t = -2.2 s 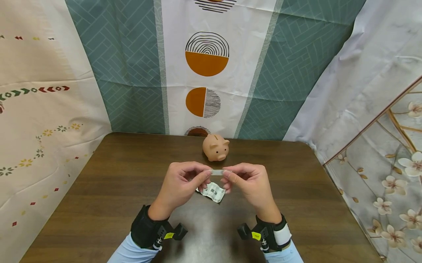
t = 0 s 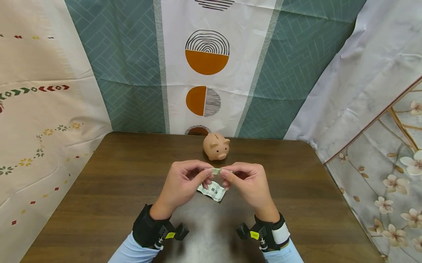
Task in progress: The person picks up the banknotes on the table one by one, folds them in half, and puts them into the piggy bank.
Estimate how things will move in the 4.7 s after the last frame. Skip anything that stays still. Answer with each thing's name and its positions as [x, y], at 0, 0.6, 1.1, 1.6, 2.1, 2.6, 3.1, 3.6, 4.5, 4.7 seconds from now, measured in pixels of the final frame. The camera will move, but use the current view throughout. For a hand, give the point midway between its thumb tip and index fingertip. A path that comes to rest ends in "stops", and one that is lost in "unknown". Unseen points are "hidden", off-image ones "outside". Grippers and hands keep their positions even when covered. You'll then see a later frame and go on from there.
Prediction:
pale yellow banknote: [217, 172] [221, 148] [222, 132] [220, 132] [218, 135] [219, 136] [218, 135] hidden hidden hidden
left hand: [211, 173] [209, 156] [216, 138] [216, 140] stops
right hand: [220, 174] [224, 149] [223, 130] [223, 129] [222, 134] [223, 134] [220, 134] [214, 134] stops

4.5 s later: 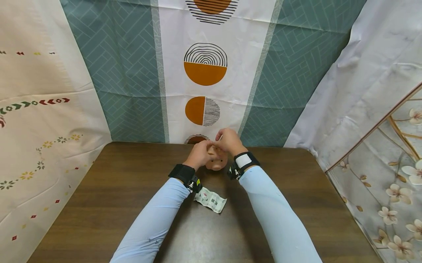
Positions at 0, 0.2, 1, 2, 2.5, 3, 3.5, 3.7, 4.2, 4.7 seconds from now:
left hand: [215, 150] [215, 150] [214, 150] [214, 150] [214, 150] [214, 150] [208, 151] [205, 154] [200, 172] [206, 192]
right hand: [213, 143] [213, 144] [214, 145] [213, 149] [213, 152] [213, 150] [218, 148] [222, 151] [218, 172] [212, 193]

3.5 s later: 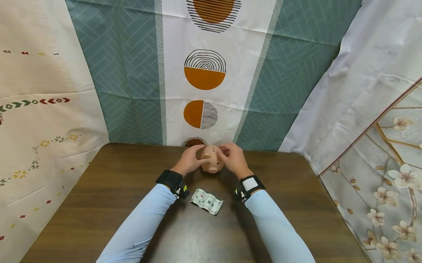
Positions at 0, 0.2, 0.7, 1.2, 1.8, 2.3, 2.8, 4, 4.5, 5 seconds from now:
green banknote: [207, 202] [207, 202] [207, 202] [207, 202] [206, 202] [207, 198] [211, 187] [215, 183] stops
left hand: [205, 153] [202, 156] [198, 174] [203, 193] [201, 198] [199, 195] [200, 187] [193, 185] [194, 185] [194, 180]
right hand: [216, 150] [219, 154] [215, 174] [209, 194] [207, 201] [208, 195] [212, 189] [231, 185] [233, 185] [235, 183]

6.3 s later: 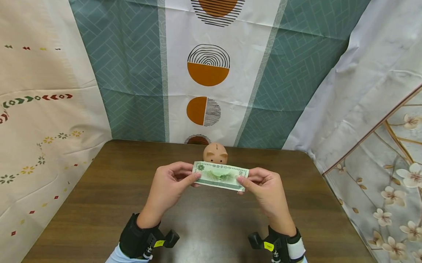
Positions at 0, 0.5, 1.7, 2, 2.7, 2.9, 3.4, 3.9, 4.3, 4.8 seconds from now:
green banknote: [220, 176] [221, 177] [214, 194] [222, 174] [218, 178] [218, 178] [218, 181] [220, 191] [217, 192] [218, 187]
left hand: [197, 172] [198, 175] [206, 180] [207, 176] [208, 181] [207, 181] [207, 179] [207, 184] [204, 183] [209, 187]
right hand: [237, 178] [238, 180] [220, 195] [226, 180] [223, 182] [223, 182] [225, 181] [227, 183] [228, 184] [222, 185]

